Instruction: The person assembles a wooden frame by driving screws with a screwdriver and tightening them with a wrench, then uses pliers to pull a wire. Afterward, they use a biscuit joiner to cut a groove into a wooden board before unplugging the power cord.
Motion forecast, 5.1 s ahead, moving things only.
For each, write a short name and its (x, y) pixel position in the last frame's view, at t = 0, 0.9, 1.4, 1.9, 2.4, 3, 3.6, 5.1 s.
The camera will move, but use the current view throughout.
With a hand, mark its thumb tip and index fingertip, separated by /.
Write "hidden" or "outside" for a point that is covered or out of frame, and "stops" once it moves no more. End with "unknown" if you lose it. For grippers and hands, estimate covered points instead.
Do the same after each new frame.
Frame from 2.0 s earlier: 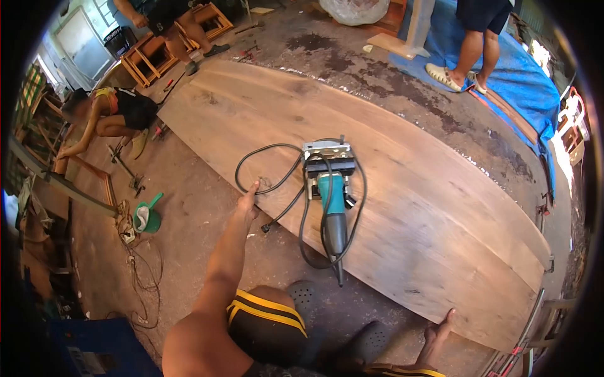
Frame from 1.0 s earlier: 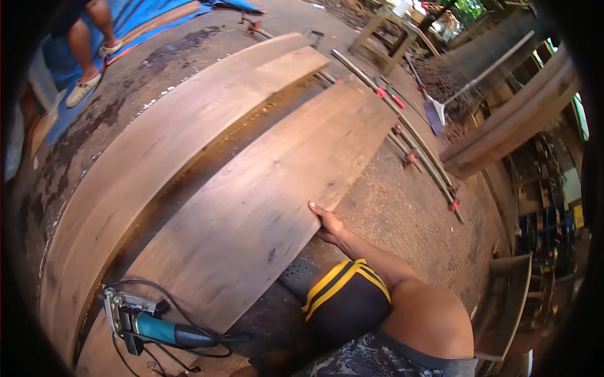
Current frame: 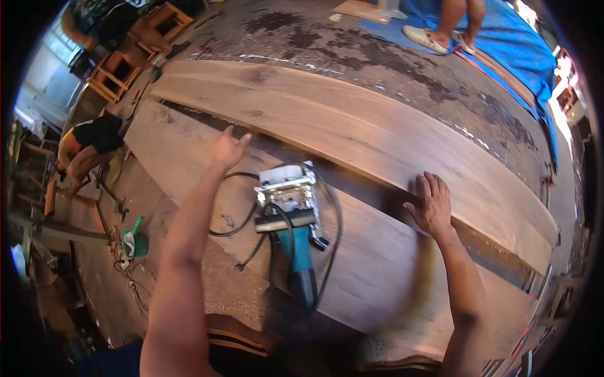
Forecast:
wide wooden board: (326, 240) (326, 240) (326, 240) (282, 229) (288, 231) (286, 232) (283, 231) (364, 264)
long wooden board: (354, 132) (299, 87) (315, 99) (346, 112) stops
left hand: (248, 135)/(231, 127) (271, 95)/(265, 94) (261, 106)/(253, 102) (218, 203)/(202, 191) (229, 228)/(207, 216) (229, 226)/(207, 217) (229, 227)/(207, 218) (224, 219)/(202, 211)
right hand: (408, 206)/(423, 177) (353, 142)/(365, 114) (363, 148)/(375, 123) (407, 232)/(417, 228) (406, 228)/(416, 236) (405, 228)/(417, 235) (404, 229)/(418, 233) (413, 231)/(421, 238)

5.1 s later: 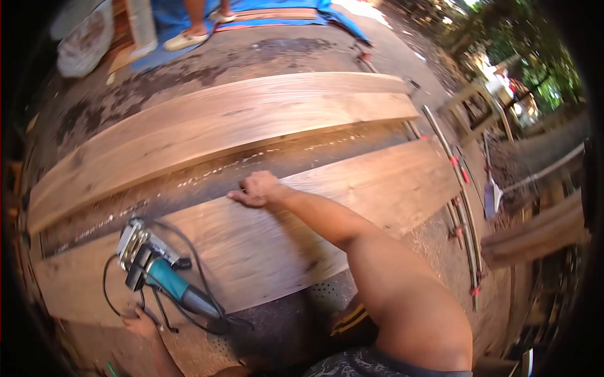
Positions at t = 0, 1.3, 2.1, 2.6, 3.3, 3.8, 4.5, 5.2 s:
wide wooden board: (245, 250) (237, 255) (162, 280) (164, 280) (151, 282) (151, 275) (219, 259) (282, 224)
long wooden board: (217, 123) (217, 123) (217, 123) (130, 158) (125, 171) (122, 183) (113, 177) (113, 177)
left hand: (135, 308)/(120, 315) (115, 312)/(123, 307) (120, 321)/(128, 318) (119, 321)/(131, 319) (117, 318)/(127, 315) (123, 320)/(134, 320) (125, 322)/(128, 317) (121, 277)/(131, 272)
right hand: (231, 195)/(251, 193) (222, 187)/(247, 193) (215, 184)/(228, 187) (165, 107)/(176, 94) (166, 121)/(181, 110) (161, 131)/(179, 119) (200, 211)/(202, 201) (203, 214)/(216, 201)

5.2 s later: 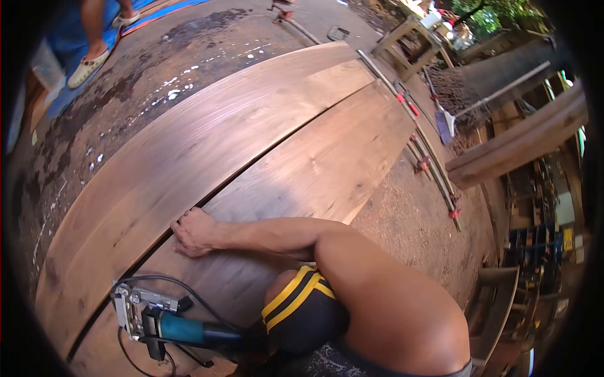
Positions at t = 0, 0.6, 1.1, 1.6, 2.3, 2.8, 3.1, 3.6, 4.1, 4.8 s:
wide wooden board: (255, 217) (245, 250) (237, 269) (205, 291) (130, 312) (125, 309) (139, 303) (113, 339) stops
teal biscuit joiner: (168, 323) (168, 323) (168, 323) (168, 323) (168, 323) (168, 323) (168, 323) (158, 291) (155, 292) (160, 297)
black joiner power cord: (132, 358) (132, 358) (132, 358) (132, 358) (132, 358) (132, 358) (132, 358) (132, 358) (130, 329) hidden
left hand: (137, 343)/(141, 332) (135, 343)/(140, 331) (139, 355)/(144, 344) outside/(158, 374) (136, 371)/(137, 352) (132, 364)/(135, 346) (142, 366)/(146, 348) (143, 360)/(143, 343) (187, 339)/(187, 335) (171, 326)/(166, 323)
right hand: (178, 249)/(184, 228) (179, 257)/(190, 233) (179, 262)/(196, 240) (162, 267)/(188, 247) (145, 239)/(161, 212) (147, 228)/(157, 199) (161, 255)/(151, 234) (187, 309)/(168, 281) (185, 313)/(164, 286) unknown

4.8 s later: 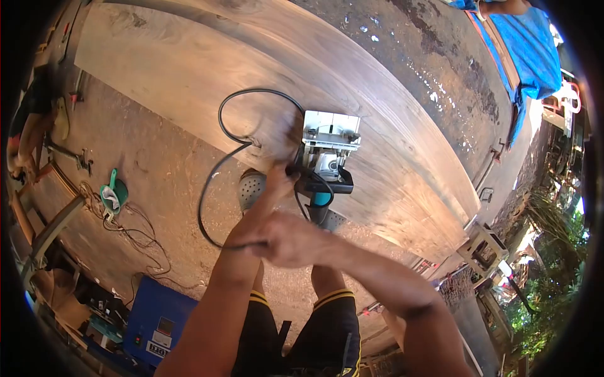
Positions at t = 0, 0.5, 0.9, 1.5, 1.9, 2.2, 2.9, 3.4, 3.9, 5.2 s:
black joiner power cord: (222, 165) (207, 280) (166, 358) (165, 278) (207, 236) (161, 249) (166, 255) (130, 246) (86, 244) (109, 260)
white extension socket box: (109, 224) (109, 224) (109, 224) (109, 224) (107, 213) (101, 227) (89, 254) (111, 217) (108, 216) (109, 223)
black machine power cord: hidden hidden (142, 233) (142, 233) (142, 233) (130, 260) (122, 264) (136, 233) (132, 258) (119, 266)
left hand: (295, 174)/(291, 165) (176, 257)/(172, 253) (233, 354)/(233, 352) (111, 264)/(109, 261) (107, 214)/(107, 214) (100, 230)/(102, 230) (90, 256)/(90, 256) (110, 221)/(112, 220) (107, 218)/(107, 215) (120, 278)/(126, 276)
right hand: (253, 250)/(241, 240) (346, 294)/(346, 289) (232, 347)/(233, 338) (209, 330)/(215, 337) (213, 323)/(216, 328) (180, 319)/(182, 325) (197, 314)/(203, 317) (145, 283)/(150, 283) (110, 237)/(109, 225) (110, 223)/(113, 220)

